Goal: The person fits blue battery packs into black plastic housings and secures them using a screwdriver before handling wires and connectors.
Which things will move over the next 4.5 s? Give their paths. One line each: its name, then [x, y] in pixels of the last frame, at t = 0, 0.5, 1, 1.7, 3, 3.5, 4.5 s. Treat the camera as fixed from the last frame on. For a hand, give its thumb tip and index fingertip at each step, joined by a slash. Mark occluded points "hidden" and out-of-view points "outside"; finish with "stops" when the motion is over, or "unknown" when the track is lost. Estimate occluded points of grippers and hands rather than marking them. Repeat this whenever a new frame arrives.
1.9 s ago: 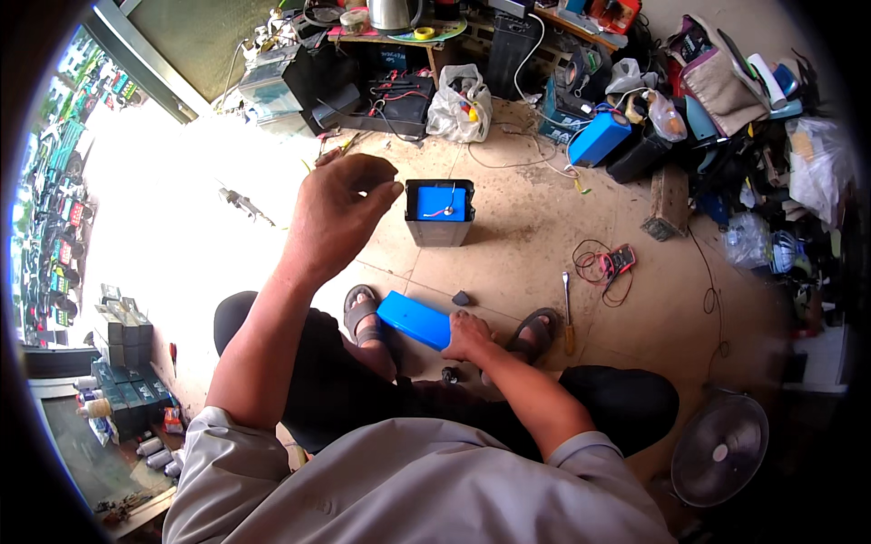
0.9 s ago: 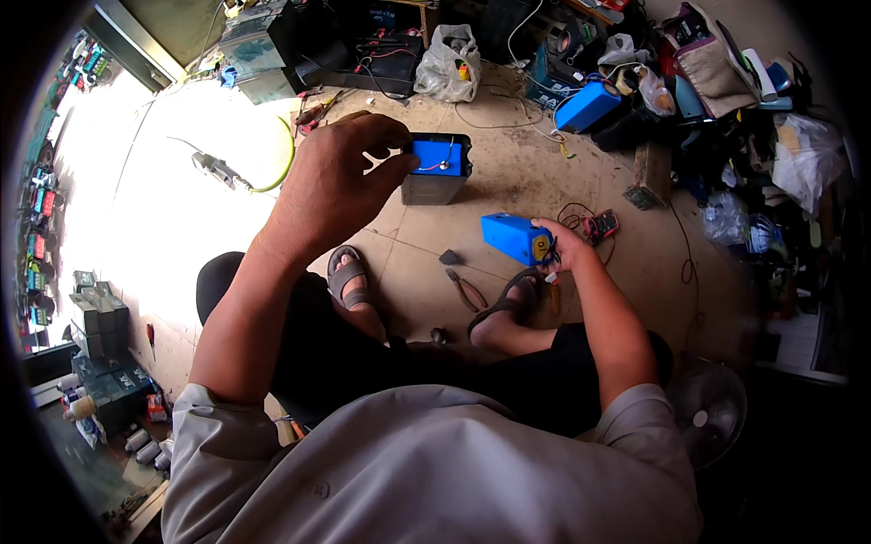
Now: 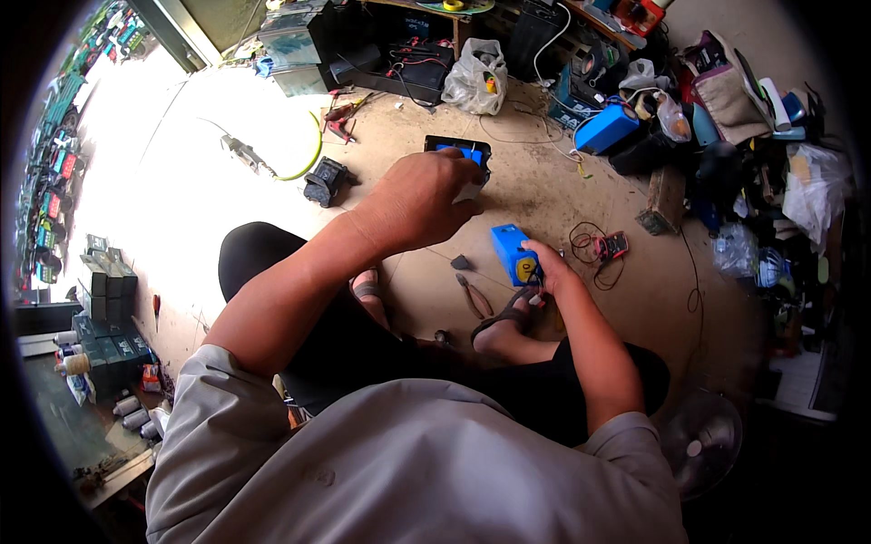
blue battery pack: [516, 256] [595, 265] [173, 238] [165, 461] [177, 459] stops
pliers with orange-brown handles: [474, 295] [474, 295] [474, 295] [474, 295] [474, 295] [474, 295] [486, 275]
left hand: [470, 208]/[473, 184] [484, 330]/[540, 230] [162, 316]/[184, 222] [171, 439]/[178, 439] [208, 209]/[200, 182] [278, 229]/[284, 215] [486, 263]/[477, 259]
right hand: [522, 242]/[515, 252] [681, 252]/[660, 243] [557, 40]/[527, 42] [557, 81]/[546, 89] [594, 236]/[596, 233] [536, 278]/[540, 256] [478, 277]/[489, 250]

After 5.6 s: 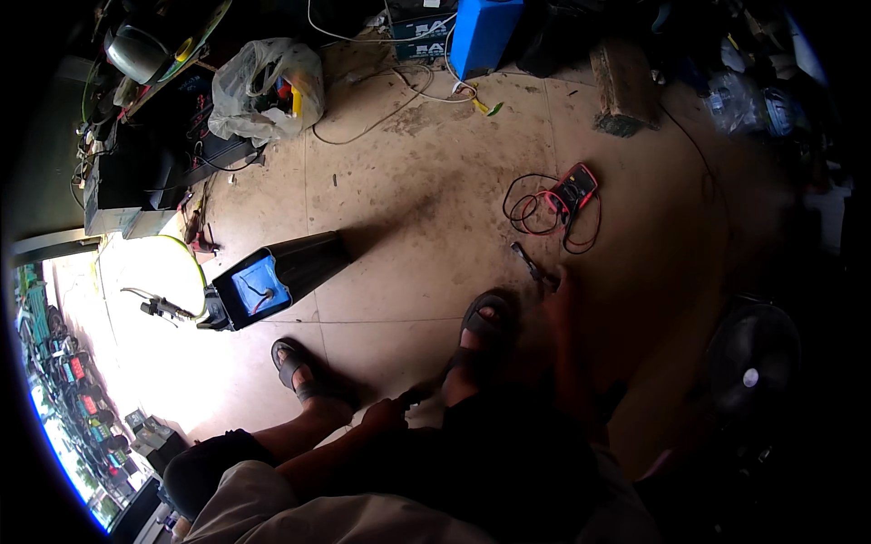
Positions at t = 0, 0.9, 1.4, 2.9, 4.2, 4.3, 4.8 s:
metal wrench: [386, 501] [386, 501] [386, 501] [386, 501] [352, 509] [338, 516] hidden
left hand: [406, 423]/[406, 412] [408, 419]/[386, 403] unknown
right hand: [546, 282]/[556, 265] [491, 213]/[505, 174] outside/[162, 519] outside [306, 496]/[290, 493] [315, 493]/[297, 490] [335, 507]/[317, 502]

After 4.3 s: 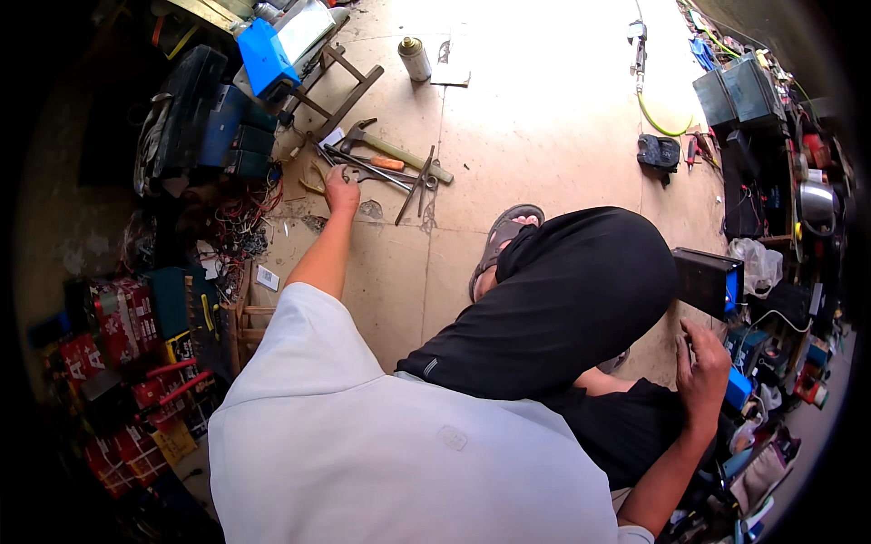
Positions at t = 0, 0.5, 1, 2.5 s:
left hand: [356, 182]/[349, 170] [407, 248]/[406, 248] [436, 72]/[445, 46] [610, 331]/[601, 315]
right hand: [685, 344]/[688, 324] [671, 360]/[679, 344] [684, 385]/[688, 374] [613, 390]/[609, 388]

